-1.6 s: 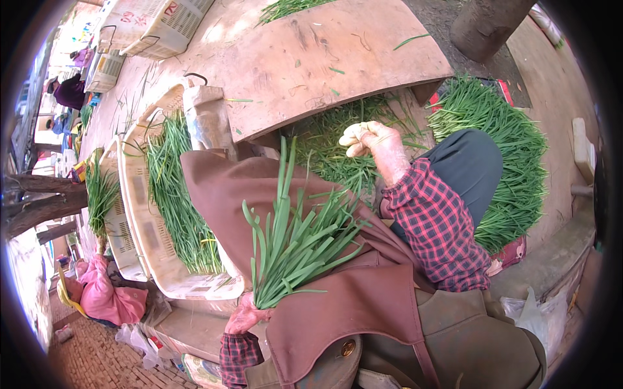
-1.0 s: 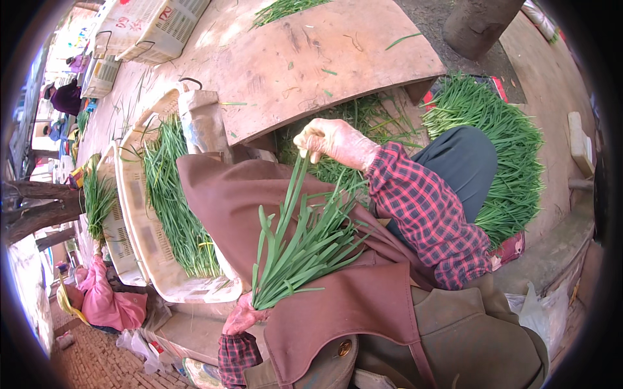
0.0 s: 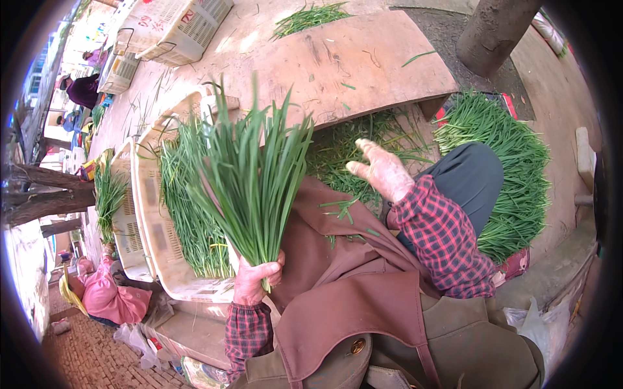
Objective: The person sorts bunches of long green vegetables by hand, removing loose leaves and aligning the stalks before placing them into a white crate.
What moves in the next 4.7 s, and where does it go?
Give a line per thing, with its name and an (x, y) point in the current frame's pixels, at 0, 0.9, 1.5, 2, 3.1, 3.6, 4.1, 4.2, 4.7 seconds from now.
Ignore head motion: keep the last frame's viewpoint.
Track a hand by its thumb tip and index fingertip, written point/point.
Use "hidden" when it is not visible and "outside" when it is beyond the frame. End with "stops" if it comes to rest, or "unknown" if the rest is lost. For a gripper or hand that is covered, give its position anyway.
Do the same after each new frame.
bunch of green chives: (255, 194) (286, 156) (420, 61) (533, 168) (495, 165) hidden hidden hidden hidden
left hand: (276, 266)/(275, 249) (302, 228)/(298, 214) (387, 158)/(377, 120) (380, 138)/(362, 98) (345, 175)/(337, 156) (340, 186)/(339, 172) (331, 186)/(330, 172) (330, 186)/(329, 172) (326, 184)/(324, 170)
right hand: (350, 169)/(363, 138) (337, 166)/(314, 153) (381, 110)/(391, 89) (522, 159)/(520, 160) (487, 167)/(487, 167) (493, 159)/(490, 159) (489, 159)/(487, 159) (496, 160)/(493, 159) (498, 159)/(494, 157)

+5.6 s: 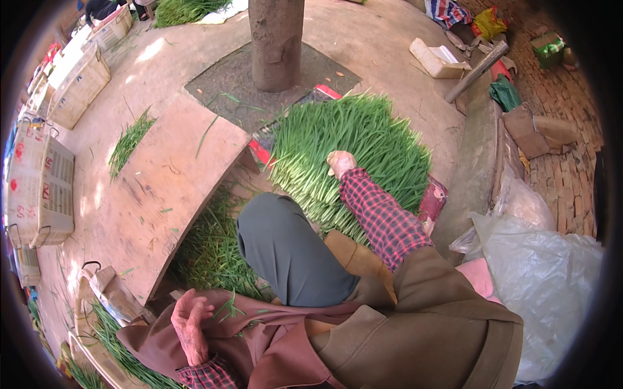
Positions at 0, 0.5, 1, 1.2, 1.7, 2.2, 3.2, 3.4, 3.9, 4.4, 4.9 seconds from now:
bunch of green chives: hidden hidden hidden hidden hidden hidden hidden hidden (131, 353) (123, 329) (123, 332)
left hand: (198, 303)/(193, 292) (198, 305)/(192, 295) (196, 306)/(190, 296) (197, 306)/(191, 295) (198, 304)/(192, 293) (196, 305)/(190, 293) (198, 321)/(195, 307) (196, 360)/(186, 346) (129, 340)/(122, 345) (128, 324)/(118, 329) (130, 329)/(123, 331)
right hand: (328, 162)/(327, 162) (317, 165)/(320, 158) (315, 164)/(318, 164) (322, 161)/(321, 162) (344, 157)/(340, 158) (362, 136)/(355, 134) (178, 232)/(176, 225) (199, 240)/(195, 232) (208, 229)/(207, 225) (220, 221)/(216, 214) (215, 233)/(212, 223)

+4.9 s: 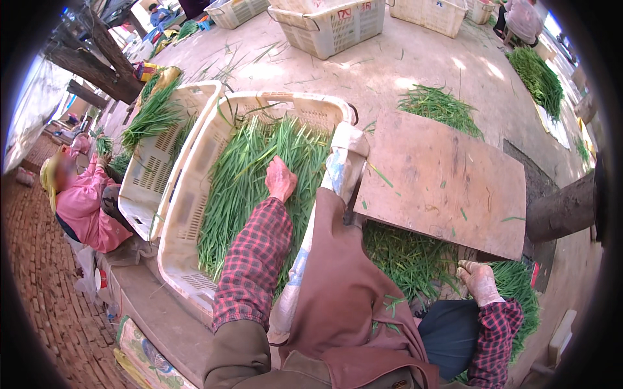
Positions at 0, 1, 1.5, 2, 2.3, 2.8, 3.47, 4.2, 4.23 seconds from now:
bunch of green chives: (278, 161) (319, 162) (446, 243) (479, 206) (494, 153) (482, 160) (420, 162) (420, 213) (421, 212)
left hand: (287, 171)/(278, 160) (314, 201)/(295, 179) (435, 238)/(459, 237) (471, 205)/(464, 183) (505, 197)/(506, 171) (497, 195)/(495, 160) (424, 112)/(423, 116) (429, 156)/(428, 165) (428, 155)/(427, 165)
right hand: (460, 271)/(464, 263) (455, 225)/(416, 241) (454, 274)/(423, 262) (457, 243)/(464, 207) (473, 213)/(477, 183) (477, 186)/(471, 175) (470, 229)/(484, 206) (469, 244)/(468, 230) (471, 246)/(471, 232)

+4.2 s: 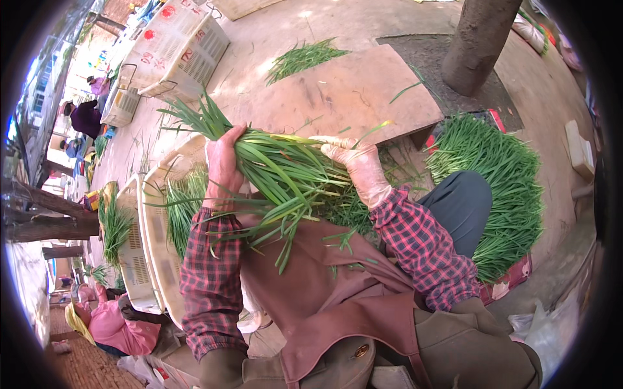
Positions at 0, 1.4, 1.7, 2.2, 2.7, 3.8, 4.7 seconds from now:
bunch of green chives: (271, 161) (245, 161) (245, 160) (231, 150) (238, 154) (243, 164) (252, 175)
left hand: (239, 124)/(249, 128) (203, 133)/(210, 135) (203, 134)/(211, 137) (186, 135)/(195, 135) (193, 141)/(204, 135) (195, 145)/(209, 137) (202, 148)/(215, 142)
right hand: (323, 151)/(316, 141) (349, 167)/(352, 166) (317, 187)/(304, 165) (365, 183)/(362, 178) (305, 196)/(298, 191) (375, 162)/(369, 160) (325, 174)/(317, 166)

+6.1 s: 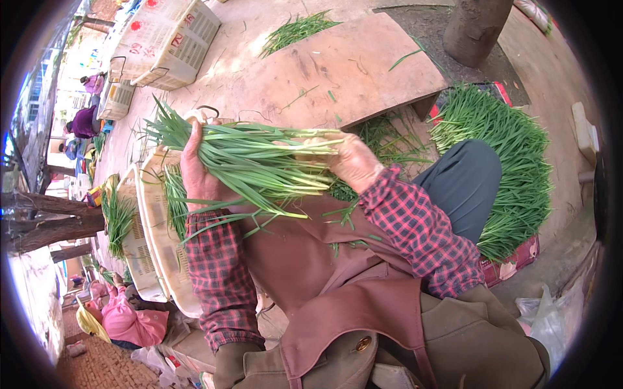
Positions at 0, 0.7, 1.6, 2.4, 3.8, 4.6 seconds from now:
bunch of green chives: (248, 159) (244, 161) (231, 159) (251, 167) (240, 170) (244, 167)
left hand: (195, 124)/(209, 119) (190, 131)/(203, 128) (175, 135)/(189, 129) (218, 126)/(225, 125) (192, 133)/(201, 130) (201, 131)/(212, 128)
right hand: (316, 145)/(302, 137) (297, 172)/(289, 160) (341, 163)/(342, 161) (292, 146)/(284, 137) (308, 162)/(327, 160) (308, 161)/(308, 150)

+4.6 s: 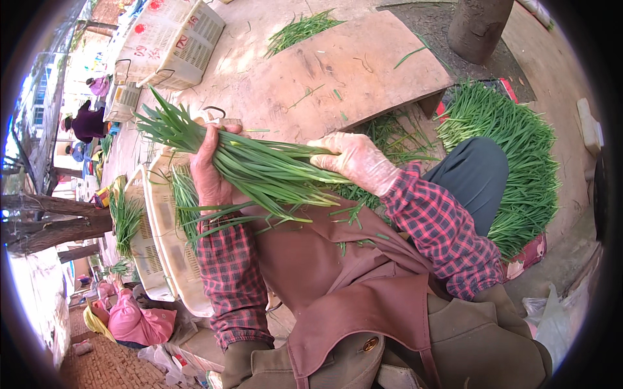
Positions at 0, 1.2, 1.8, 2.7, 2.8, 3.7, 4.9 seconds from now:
bunch of green chives: (253, 165) (250, 168) (253, 164) (250, 177) (246, 178) stops
left hand: (209, 130)/(221, 127) (213, 128)/(228, 118) (204, 125)/(217, 125) (186, 139)/(201, 140) (181, 141)/(195, 143) (185, 137)/(197, 138) (187, 138)/(192, 141)
right hand: (316, 160)/(317, 149) (327, 135)/(322, 146) (312, 173)/(310, 160) (284, 167)/(278, 157) (302, 147)/(293, 151) (321, 136)/(313, 147) (333, 164)/(312, 130)

